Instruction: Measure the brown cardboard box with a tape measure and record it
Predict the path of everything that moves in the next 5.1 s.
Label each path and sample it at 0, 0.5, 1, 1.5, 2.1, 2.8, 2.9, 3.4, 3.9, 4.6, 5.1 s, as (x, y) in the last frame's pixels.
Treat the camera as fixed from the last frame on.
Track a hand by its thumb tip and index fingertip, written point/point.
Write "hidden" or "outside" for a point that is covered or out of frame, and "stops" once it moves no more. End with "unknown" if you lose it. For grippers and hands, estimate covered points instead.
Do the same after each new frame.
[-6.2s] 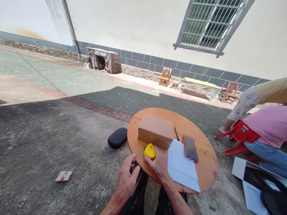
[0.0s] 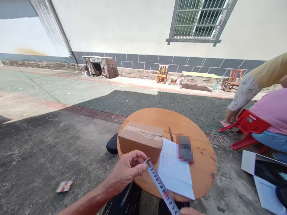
yellow tape measure: (177, 213) (171, 141) (172, 128) (173, 129) (172, 131) (172, 131) (172, 130) (177, 128) (180, 154) (176, 182) (164, 203)
left hand: (149, 164)/(147, 159) (129, 122)/(126, 126) (128, 123)/(124, 125) (130, 123)/(125, 125) (129, 124)/(129, 125) (128, 123)/(128, 126) (128, 123)/(128, 126) (130, 115)/(130, 117) unknown

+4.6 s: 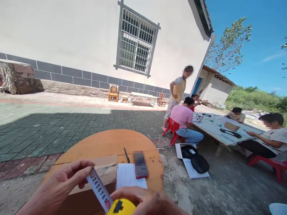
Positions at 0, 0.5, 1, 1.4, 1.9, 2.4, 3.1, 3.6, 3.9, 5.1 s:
brown cardboard box: (96, 176) (96, 176) (96, 176) (81, 182) (84, 178) (79, 180) (82, 184) (99, 172) (95, 157) (108, 182)
yellow tape measure: (121, 208) outside outside outside (148, 163) (125, 194) (120, 185) (134, 178) (134, 168) (142, 205)
left hand: (92, 167)/(94, 169) (93, 190)/(92, 195) (91, 177)/(95, 180) (89, 195)/(95, 174) (91, 183)/(96, 169) (88, 184)/(92, 173) (55, 184)/(63, 179) (75, 171)/(81, 168) (65, 160)/(71, 153) (79, 181)/(73, 172)
right hand: outside/(109, 202) outside outside outside/(144, 198) (152, 162)/(145, 152) (127, 192)/(124, 183) (123, 183)/(120, 176) (138, 173)/(132, 169) (139, 167)/(133, 158) (147, 201)/(137, 185)

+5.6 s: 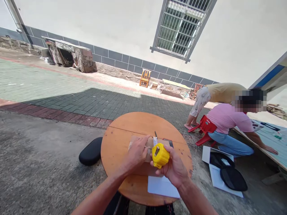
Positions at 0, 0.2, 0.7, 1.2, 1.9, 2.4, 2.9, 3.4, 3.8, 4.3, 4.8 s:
brown cardboard box: (147, 154) (147, 154) (147, 154) (147, 154) (147, 154) (148, 155) (143, 151) (139, 138) stops
yellow tape measure: (160, 155) (159, 153) (161, 177) (161, 190) (162, 190) (180, 194) (193, 205) (177, 190) (153, 159) (142, 150) (141, 153)
left hand: (145, 148)/(150, 136) (146, 149)/(152, 140) (146, 150)/(154, 145) (146, 149)/(154, 146) (147, 149)/(154, 146) (151, 162)/(153, 149) (146, 150)/(148, 137) (141, 131)/(141, 128) (135, 135)/(137, 131) (134, 132)/(139, 129) (135, 133)/(143, 130)
right hand: (162, 145)/(155, 148) (160, 142)/(153, 146) (163, 163)/(154, 167) (165, 177)/(153, 180) (166, 176)/(153, 181) (185, 184)/(170, 177) (201, 198)/(182, 182) (186, 187)/(166, 172) (155, 152)/(148, 153) (144, 141)/(139, 145) (142, 144)/(137, 146)

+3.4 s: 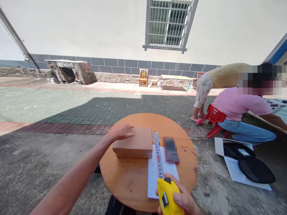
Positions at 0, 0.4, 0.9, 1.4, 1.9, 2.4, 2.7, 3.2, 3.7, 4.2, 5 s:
yellow tape measure: (170, 196) (144, 164) (134, 156) (132, 158) (131, 161) (131, 162) (131, 163) (131, 161) (136, 162) (149, 202) outside
left hand: (134, 135)/(135, 131) (129, 139)/(131, 135) (128, 137)/(133, 132) (129, 137)/(137, 133) (130, 138)/(137, 137) (130, 137)/(136, 137) (130, 138)/(136, 137) (128, 138)/(136, 130) (128, 138)/(133, 128) (131, 137)/(136, 132) (145, 210)/outside
right hand: (177, 194)/(161, 176) (145, 156)/(141, 157) (133, 145)/(132, 150) (131, 149)/(130, 151) (131, 151)/(131, 153) (133, 152)/(131, 155) (133, 153)/(130, 155) (132, 152)/(130, 156) (137, 155)/(134, 154) (150, 203)/(145, 180) outside/(146, 209)

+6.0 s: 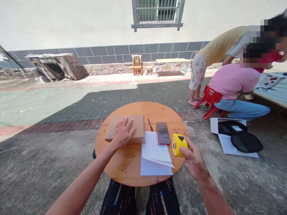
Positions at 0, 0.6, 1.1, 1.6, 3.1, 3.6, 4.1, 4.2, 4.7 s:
brown cardboard box: (126, 129) (123, 137) (123, 148) (122, 149) (114, 135) stops
yellow tape measure: (179, 145) (159, 153) (161, 155) (163, 153) (128, 140) (119, 157) stops
left hand: (133, 128)/(132, 121) (124, 133)/(121, 121) (123, 155)/(122, 146) (106, 142)/(99, 135) (91, 137)/(95, 133) (92, 136)/(99, 133) (114, 178)/(113, 166) (133, 181)/(137, 171) (155, 175)/(157, 168)
right hand: (179, 146)/(176, 137) (158, 151)/(157, 147) (159, 154)/(158, 147) (163, 150)/(160, 146) (125, 152)/(127, 133) (119, 164)/(120, 148) (161, 156)/(158, 153) (168, 153)/(166, 151) (158, 138)/(165, 131)

